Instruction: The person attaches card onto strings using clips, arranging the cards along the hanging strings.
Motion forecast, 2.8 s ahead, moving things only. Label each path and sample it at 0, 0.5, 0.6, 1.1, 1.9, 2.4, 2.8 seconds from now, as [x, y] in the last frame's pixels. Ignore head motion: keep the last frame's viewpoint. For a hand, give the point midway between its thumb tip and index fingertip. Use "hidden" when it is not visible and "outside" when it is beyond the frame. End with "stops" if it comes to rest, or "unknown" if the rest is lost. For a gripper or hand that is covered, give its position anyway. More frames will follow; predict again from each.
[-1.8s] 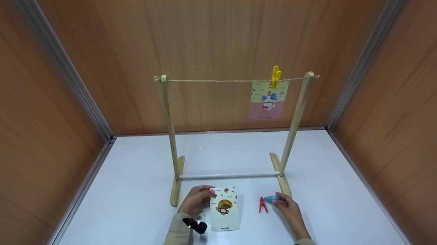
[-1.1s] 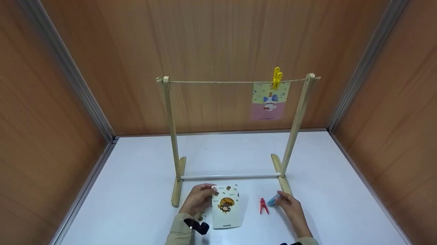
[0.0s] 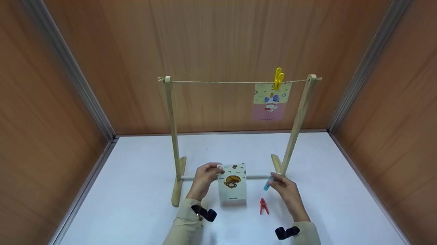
white monkey card with pattern at top: [232, 182] [235, 170] [236, 169] [237, 160] [239, 144] [239, 132] [240, 124]
blue clothes clip: [268, 184] [264, 173] [263, 170] [262, 158] [261, 138] [260, 124] [258, 113]
left hand: [219, 167] [222, 156] [222, 154] [223, 145] [224, 129] [226, 118] [226, 109]
right hand: [266, 178] [263, 167] [263, 165] [261, 153] [261, 133] [260, 119] [259, 108]

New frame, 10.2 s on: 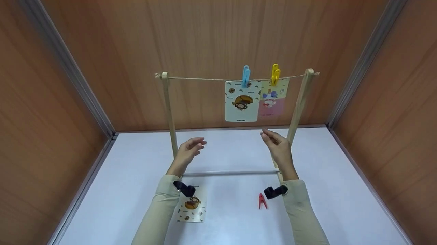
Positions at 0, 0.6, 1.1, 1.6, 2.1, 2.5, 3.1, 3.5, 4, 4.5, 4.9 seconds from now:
left hand: [200, 141] [193, 158] [190, 168] [189, 178] [190, 183] [190, 186] [190, 190] stops
right hand: [259, 132] [261, 151] [262, 165] [263, 175] [263, 183] [262, 189] [259, 196] [257, 199] [257, 202] stops

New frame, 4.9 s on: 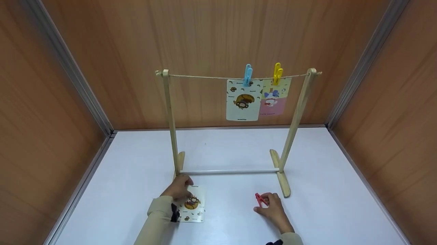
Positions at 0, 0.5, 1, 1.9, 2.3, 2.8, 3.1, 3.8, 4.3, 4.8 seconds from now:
white monkey card with pattern at bottom: [192, 203] [193, 203] [193, 204] [193, 205] [193, 205] [194, 205] [194, 203] [196, 202] [198, 200] [197, 196]
left hand: [189, 191] [190, 192] [190, 191] [189, 192] [187, 190] [188, 189] [188, 187] [188, 184] [189, 181] [188, 178]
right hand: [255, 204] [256, 204] [257, 205] [256, 200] [259, 200] [258, 199] [259, 197] [259, 195] [260, 192] [256, 192]

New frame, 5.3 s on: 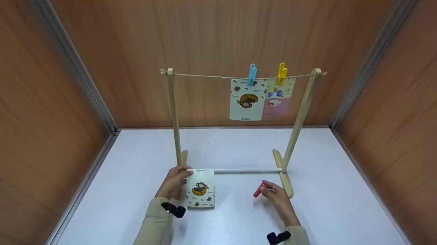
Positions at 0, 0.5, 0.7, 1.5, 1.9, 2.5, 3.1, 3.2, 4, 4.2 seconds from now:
white monkey card with pattern at bottom: [201, 189] [203, 178] [203, 173] [206, 156] [208, 147] [209, 138] [208, 128] [208, 126] [209, 113] [209, 111]
red clothes clip: [259, 191] [257, 182] [256, 179] [251, 162] [249, 151] [244, 137] [240, 123] [240, 120] [236, 98] [235, 93]
left hand: [189, 171] [190, 162] [191, 158] [192, 142] [193, 133] [193, 123] [192, 113] [192, 111] [193, 96] [193, 93]
right hand: [258, 184] [255, 176] [254, 173] [249, 156] [247, 146] [243, 132] [240, 117] [240, 114] [235, 93] [235, 87]

